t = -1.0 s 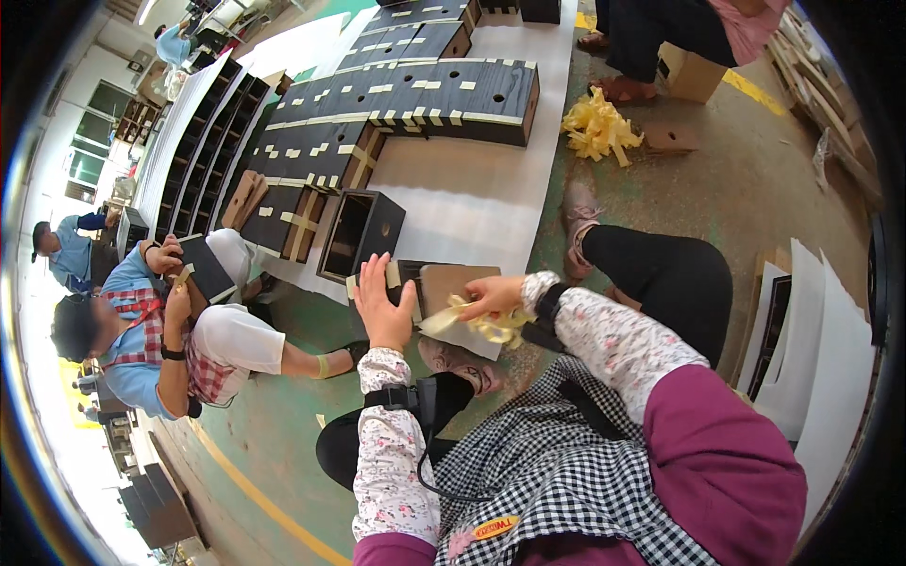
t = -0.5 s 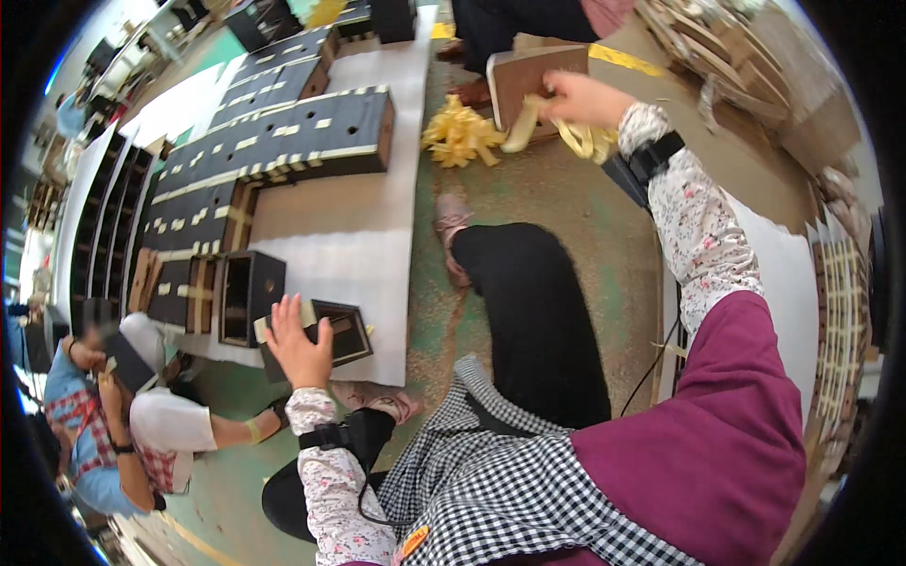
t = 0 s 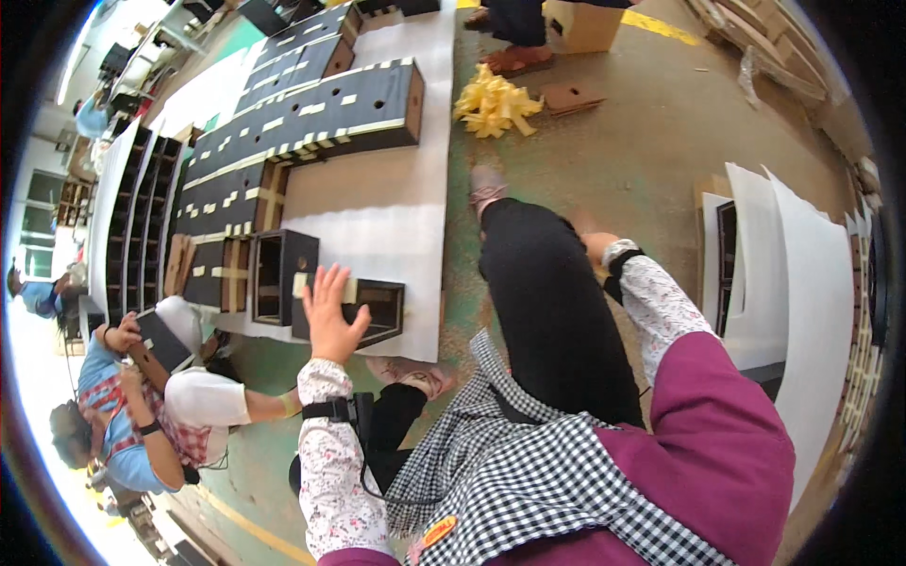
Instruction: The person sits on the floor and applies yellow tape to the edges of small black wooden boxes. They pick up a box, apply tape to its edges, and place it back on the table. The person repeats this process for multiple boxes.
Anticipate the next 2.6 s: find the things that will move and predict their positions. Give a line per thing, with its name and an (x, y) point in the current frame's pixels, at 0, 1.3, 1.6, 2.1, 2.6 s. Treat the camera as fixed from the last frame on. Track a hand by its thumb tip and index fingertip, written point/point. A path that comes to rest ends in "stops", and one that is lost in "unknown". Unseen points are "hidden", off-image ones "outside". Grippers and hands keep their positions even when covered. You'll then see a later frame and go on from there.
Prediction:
small black wooden box with tape strips: (351, 311) (319, 318) (319, 318) (319, 318) (330, 313)
bunch of yellow tape strips: hidden (367, 297) (365, 311) (432, 310) (433, 295)
left hand: (361, 311)/(346, 270) (319, 333)/(334, 323) (363, 328)/(376, 326) (362, 327)/(328, 303) (357, 306)/(327, 306)
right hand: (586, 263)/(583, 249) (373, 261)/(370, 244) (373, 323)/(349, 290) (375, 304)/(382, 310) (383, 264)/(383, 272)

